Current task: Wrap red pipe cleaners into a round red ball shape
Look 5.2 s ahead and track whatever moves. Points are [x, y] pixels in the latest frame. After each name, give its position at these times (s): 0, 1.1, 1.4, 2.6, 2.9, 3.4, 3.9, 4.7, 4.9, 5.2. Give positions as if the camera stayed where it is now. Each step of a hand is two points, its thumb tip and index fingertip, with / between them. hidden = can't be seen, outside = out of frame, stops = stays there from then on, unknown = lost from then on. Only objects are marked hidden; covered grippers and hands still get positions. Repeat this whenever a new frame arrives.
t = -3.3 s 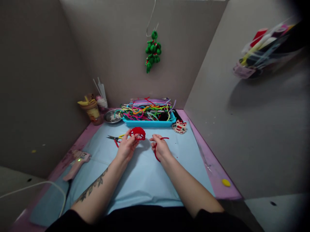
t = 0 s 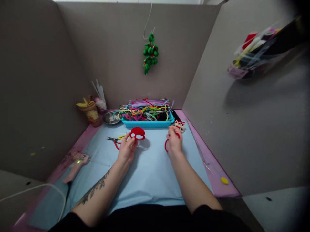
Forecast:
red woven pipe cleaner dome: [138, 133] [144, 143] [144, 143] [140, 134] [140, 135] [145, 136] [147, 136] [138, 134] [136, 135] [136, 135]
long red pipe cleaner: [166, 142] [171, 143] [179, 147] [170, 151] [156, 148] [152, 151] [151, 152] [156, 151] [156, 153] [153, 151]
left hand: [135, 138]/[130, 134] [133, 125]/[134, 122] [118, 136]/[118, 135] [140, 139]/[141, 138] [138, 139]/[138, 137] [140, 140]/[141, 138] [141, 141]/[141, 140] [135, 137]/[136, 135] stops
right hand: [170, 127]/[170, 128] [169, 126]/[171, 129] [154, 141]/[151, 140] [147, 138]/[148, 139] [151, 133]/[151, 136] [151, 134]/[152, 135] [152, 133]/[152, 134] [152, 138]/[154, 135] [148, 140]/[150, 135] [147, 140]/[149, 138]

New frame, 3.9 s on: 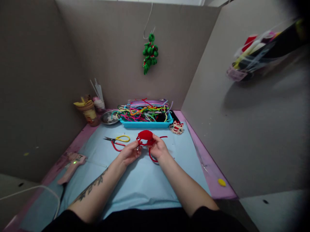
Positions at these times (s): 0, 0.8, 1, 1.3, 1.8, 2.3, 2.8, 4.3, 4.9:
red woven pipe cleaner dome: [145, 137] [137, 135] [134, 135] [134, 136] [134, 134] [138, 138] [138, 137] [139, 135] [133, 133]
long red pipe cleaner: [150, 153] [154, 152] [154, 155] [151, 152] [160, 156] [175, 155] [174, 158] [170, 157] [150, 153]
left hand: [140, 142]/[139, 141] [133, 137]/[134, 135] [135, 138]/[135, 137] [135, 138]/[133, 137] [127, 137]/[129, 134] [134, 139]/[136, 138] [138, 140]/[136, 140] [141, 142]/[138, 140] [138, 143]/[137, 141]
right hand: [151, 134]/[150, 135] [150, 139]/[152, 135] [146, 141]/[149, 136] [145, 141]/[147, 139] [155, 134]/[153, 130] [147, 142]/[144, 140] [148, 141]/[146, 142] [145, 141]/[144, 142] [146, 139]/[148, 141]

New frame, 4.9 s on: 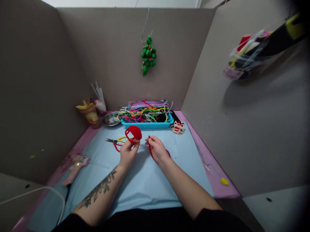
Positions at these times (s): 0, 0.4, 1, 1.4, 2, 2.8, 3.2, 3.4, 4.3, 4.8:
red woven pipe cleaner dome: [134, 133] [145, 140] [144, 138] [142, 137] [143, 139] [139, 135] [136, 135] [139, 138] [140, 133] [137, 143]
long red pipe cleaner: [151, 153] [153, 159] [151, 156] [150, 155] [150, 154] [151, 150] [154, 150] [151, 152] [151, 151] [177, 154]
left hand: [139, 143]/[138, 142] [148, 152]/[149, 150] [140, 142]/[141, 143] [138, 140]/[138, 143] [139, 139]/[137, 144] [134, 137]/[134, 131] [128, 136]/[129, 131] [130, 138]/[133, 133] [138, 140]/[132, 131] [133, 138]/[132, 135]
right hand: [147, 140]/[149, 141] [150, 137]/[149, 136] [150, 137]/[148, 135] [149, 138]/[150, 138] [150, 137]/[150, 135] [154, 135]/[155, 136] [151, 136]/[153, 136] [150, 137]/[153, 136] [153, 136]/[156, 136] [149, 138]/[152, 139]

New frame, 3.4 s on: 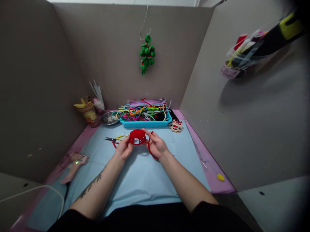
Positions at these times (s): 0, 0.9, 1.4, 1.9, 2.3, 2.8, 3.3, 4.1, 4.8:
red woven pipe cleaner dome: [138, 136] [139, 131] [136, 141] [143, 142] [144, 141] [145, 140] [145, 141] [139, 134] [138, 135]
long red pipe cleaner: [150, 150] [149, 149] [175, 152] [152, 157] [153, 157] [153, 157] [155, 157] [171, 155] [171, 155]
left hand: [129, 136]/[132, 132] [137, 138]/[131, 130] [132, 136]/[131, 133] [137, 141]/[139, 133] [137, 140]/[135, 129] [140, 141]/[137, 131] [144, 144]/[139, 133] [141, 141]/[131, 130] [141, 141]/[133, 130]
right hand: [149, 135]/[151, 134] [152, 134]/[155, 134] [148, 136]/[151, 138] [148, 135]/[149, 137] [150, 134]/[149, 135] [153, 133]/[152, 135] [152, 132]/[151, 134] [145, 140]/[144, 142] [145, 140]/[144, 142]

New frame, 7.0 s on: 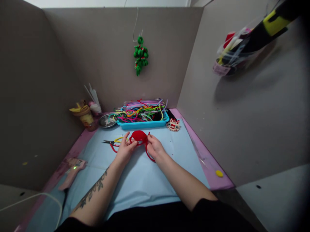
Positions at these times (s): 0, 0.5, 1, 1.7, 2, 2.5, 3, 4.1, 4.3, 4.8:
red woven pipe cleaner dome: [139, 137] [134, 135] [137, 135] [135, 144] [134, 146] [134, 146] [134, 146] [137, 141] [142, 135] [138, 135]
long red pipe cleaner: [147, 153] [167, 150] [167, 154] [166, 151] [165, 151] [165, 152] [164, 152] [148, 152] stops
left hand: [138, 143]/[130, 133] [133, 139]/[129, 132] [136, 141]/[132, 130] [128, 136]/[133, 132] [131, 137]/[134, 136] [131, 138]/[134, 137] [131, 138]/[134, 137] [123, 135]/[127, 133] [133, 137]/[136, 139] [138, 141]/[138, 138]
right hand: [147, 135]/[149, 137] [146, 137]/[147, 137] [142, 139]/[142, 139] [137, 148]/[137, 149] [136, 150]/[136, 151] [135, 148]/[136, 149] [136, 148]/[135, 148] [142, 139]/[142, 140] [149, 134]/[149, 134] [145, 136]/[147, 138]

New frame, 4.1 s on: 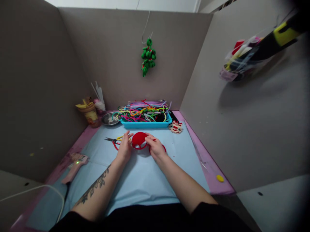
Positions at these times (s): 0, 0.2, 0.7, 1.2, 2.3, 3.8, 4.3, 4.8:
red woven pipe cleaner dome: [139, 140] [145, 134] [141, 134] [139, 134] stops
long red pipe cleaner: [150, 152] [151, 153] [149, 153] [151, 152] [172, 153] [150, 154] [148, 156] [147, 155]
left hand: [126, 133]/[130, 132] [136, 136]/[139, 138] [141, 140]/[141, 138] [135, 136]/[135, 138] [137, 139]/[134, 138] [142, 142]/[139, 140] stops
right hand: [145, 138]/[145, 139] [152, 134]/[152, 134] [149, 135]/[150, 138] [152, 133]/[152, 136] [147, 141]/[145, 140] [144, 141]/[144, 142] stops

